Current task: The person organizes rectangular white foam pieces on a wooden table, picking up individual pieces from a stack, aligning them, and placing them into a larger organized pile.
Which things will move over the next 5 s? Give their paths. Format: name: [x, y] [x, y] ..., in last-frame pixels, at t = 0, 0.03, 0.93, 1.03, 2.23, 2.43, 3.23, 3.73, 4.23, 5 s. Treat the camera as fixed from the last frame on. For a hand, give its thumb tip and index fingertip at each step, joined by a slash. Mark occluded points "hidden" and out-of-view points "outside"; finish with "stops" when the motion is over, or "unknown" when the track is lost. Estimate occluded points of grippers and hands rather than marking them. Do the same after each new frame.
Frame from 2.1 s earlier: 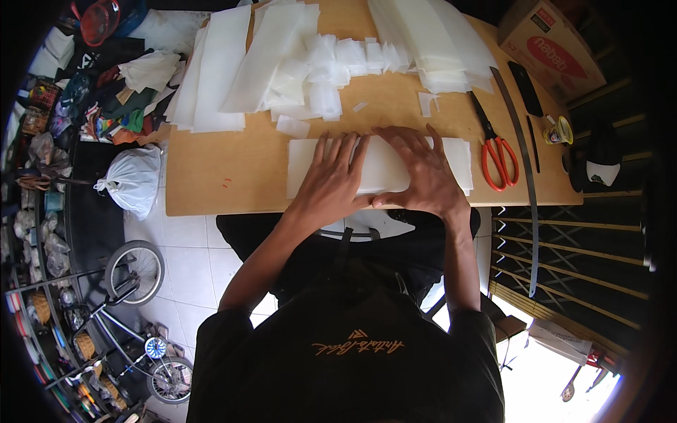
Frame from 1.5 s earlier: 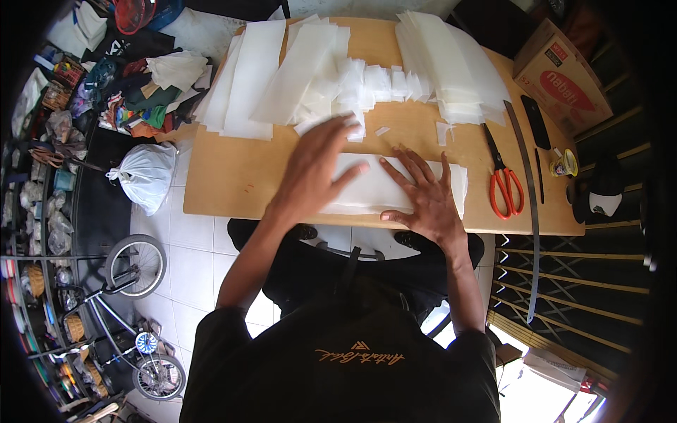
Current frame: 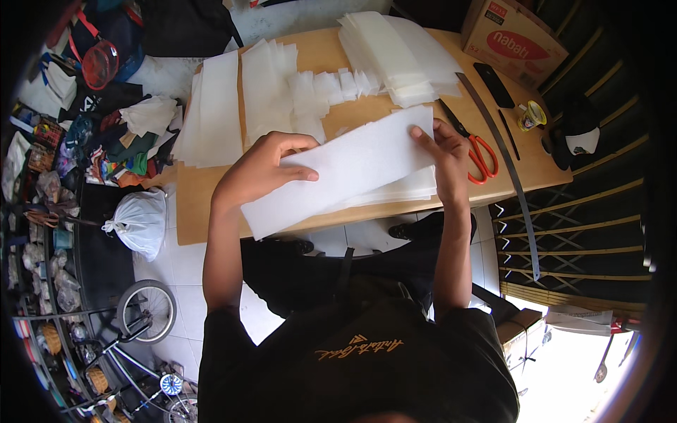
white foam sheet: [262, 87] [262, 87] [262, 87] [262, 87] [245, 94] [237, 74] [354, 176] [346, 179] stops
white foam sheet: hidden hidden hidden hidden hidden hidden [266, 81] [266, 81] [266, 81] [259, 41]
left hand: [317, 179]/[317, 162] [314, 179]/[315, 161] [327, 160]/[321, 136] [293, 115]/[285, 108] [237, 94]/[237, 83] [238, 91]/[235, 69] [301, 206]/[319, 189] [302, 158]/[299, 145] [285, 89]/[255, 87] [245, 56]/[239, 50]

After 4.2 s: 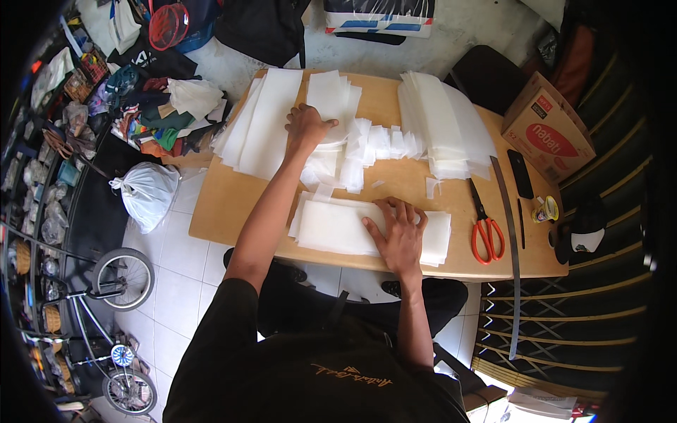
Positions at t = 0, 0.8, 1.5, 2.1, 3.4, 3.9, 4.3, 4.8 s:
white foam sheet: [327, 106] [346, 81] [379, 234] [373, 233] [367, 237] stops
white foam sheet: hidden hidden [317, 116] [317, 116] [317, 103] [323, 76] [296, 78] [375, 197]
narrow white foam strip: hidden hidden hidden hidden hidden [339, 73] [333, 98] [284, 142]
left hand: [335, 124]/[308, 112] [324, 86]/[319, 77] [352, 222]/[357, 209] [322, 212]/[317, 193] [330, 129]/[323, 132] [303, 93]/[304, 85] [278, 112]/[280, 96] [295, 214]/[321, 195]
right hand: [368, 220]/[381, 204] [376, 226]/[395, 191] [439, 225]/[440, 220] [431, 236]/[448, 225] [349, 225]/[373, 196] [369, 218]/[386, 187] [378, 199]/[395, 172] [410, 178]/[405, 159]

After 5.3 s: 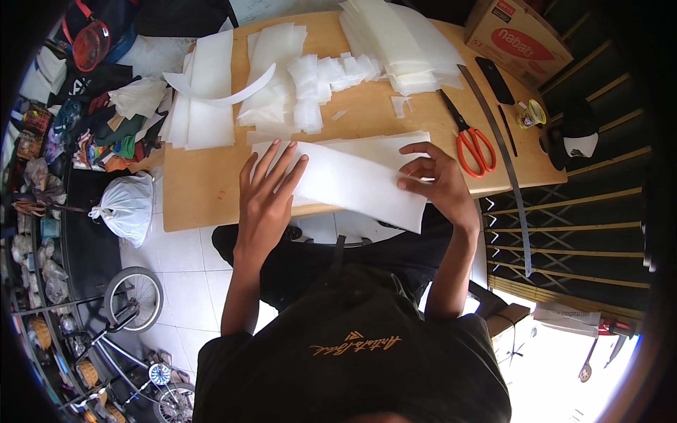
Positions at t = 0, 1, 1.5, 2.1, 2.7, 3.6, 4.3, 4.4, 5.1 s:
stack of white foam sheets: [370, 150] [370, 150] [370, 150] [370, 150] [370, 150] [349, 175] [345, 164] stops
white foam sheet: [354, 184] [333, 168] [333, 168] [333, 168] hidden hidden hidden hidden hidden
narrow white foam strip: [220, 100] [220, 100] [213, 77] [349, 144] [350, 160] hidden hidden hidden hidden
left hand: [281, 184]/[302, 158] [292, 190]/[292, 165] [225, 83]/[228, 73] [259, 165]/[273, 145] [291, 208]/[291, 169] [337, 203]/[328, 142] [335, 188]/[322, 132] [329, 183]/[319, 141] [293, 183]/[280, 155]
right hand: [399, 181]/[405, 150] [343, 201]/[341, 144] [338, 189]/[357, 116] [422, 148]/[421, 139] [420, 171]/[408, 148] [354, 191]/[359, 142] [360, 177]/[359, 141] [360, 179]/[359, 143] [370, 175]/[372, 143]

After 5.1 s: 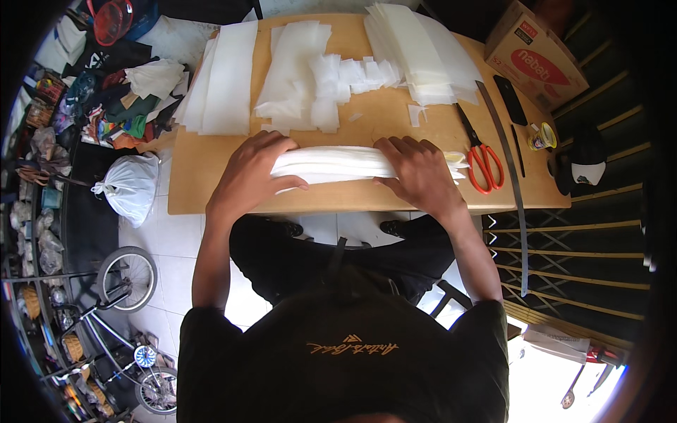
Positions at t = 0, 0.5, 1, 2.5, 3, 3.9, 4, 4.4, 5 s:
stack of white foam sheets: [354, 164] [374, 164] [486, 200] [464, 26] [450, 57] [448, 48] stops
small white foam scrap: hidden [232, 153] [342, 68] hidden hidden hidden hidden hidden hidden
left hand: [303, 178]/[293, 149] [250, 133]/[251, 141] [355, 81]/[363, 73] [439, 191]/[428, 185] [445, 183]/[434, 180] [441, 137]/[425, 145] [410, 70]/[401, 81] [313, 52]/[276, 58] [310, 57]/[277, 56]
right hand: [380, 178]/[385, 147] [404, 189]/[414, 156] [471, 248]/[488, 231] [475, 31]/[472, 34] [457, 48]/[457, 53] [445, 35]/[441, 38] [431, 69]/[424, 74] [383, 108]/[387, 119] [382, 108]/[386, 118]

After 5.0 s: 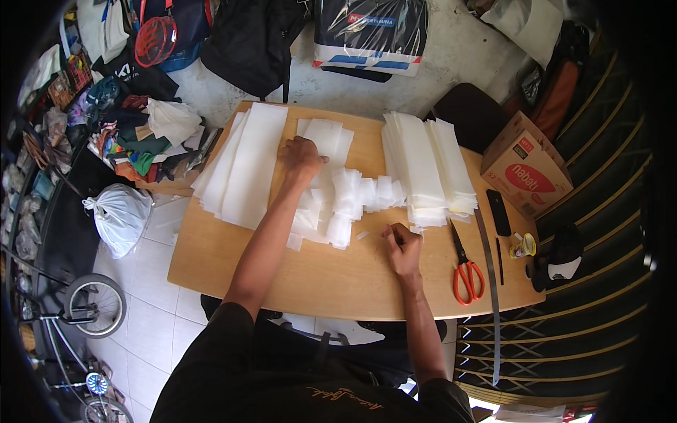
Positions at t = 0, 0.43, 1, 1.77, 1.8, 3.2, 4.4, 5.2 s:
white foam sheet: [318, 176] [317, 175] [372, 121] [377, 158] [377, 162] [363, 316] [354, 322] [367, 299]
left hand: [328, 159]/[297, 149] [320, 156]/[301, 144] [337, 97]/[328, 91] [333, 190]/[328, 166] [332, 192]/[328, 171] [260, 281]/[259, 272] [316, 297]/[316, 292] [304, 286]/[300, 282]
right hand: [387, 226]/[388, 235] [388, 226]/[389, 235] [386, 223]/[387, 228] [359, 158]/[361, 157] [369, 156]/[370, 156] [312, 285]/[317, 268] [340, 299]/[337, 283] [391, 295]/[384, 275]

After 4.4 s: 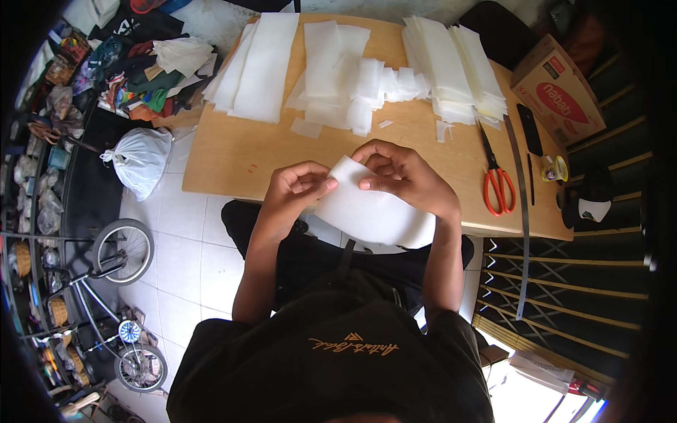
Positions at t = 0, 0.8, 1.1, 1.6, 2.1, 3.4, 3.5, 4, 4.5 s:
white foam sheet: [376, 211] [390, 191] [386, 185] [386, 185] [386, 185] [386, 183] [384, 184] [381, 184] [389, 190]
left hand: [334, 184]/[334, 181] [322, 177]/[318, 175] [316, 177]/[309, 171] [354, 188]/[346, 155] [330, 186]/[320, 156] [322, 169]/[315, 160] [318, 172]/[311, 161] [309, 174]/[305, 162] [315, 189]/[313, 158]
right hand: [360, 185]/[357, 169] [416, 186]/[409, 167] [432, 180]/[435, 166] [390, 196]/[402, 166] [405, 201]/[424, 171] [409, 197]/[427, 171] [409, 197]/[427, 172] [414, 196]/[427, 171] [315, 199]/[323, 161]

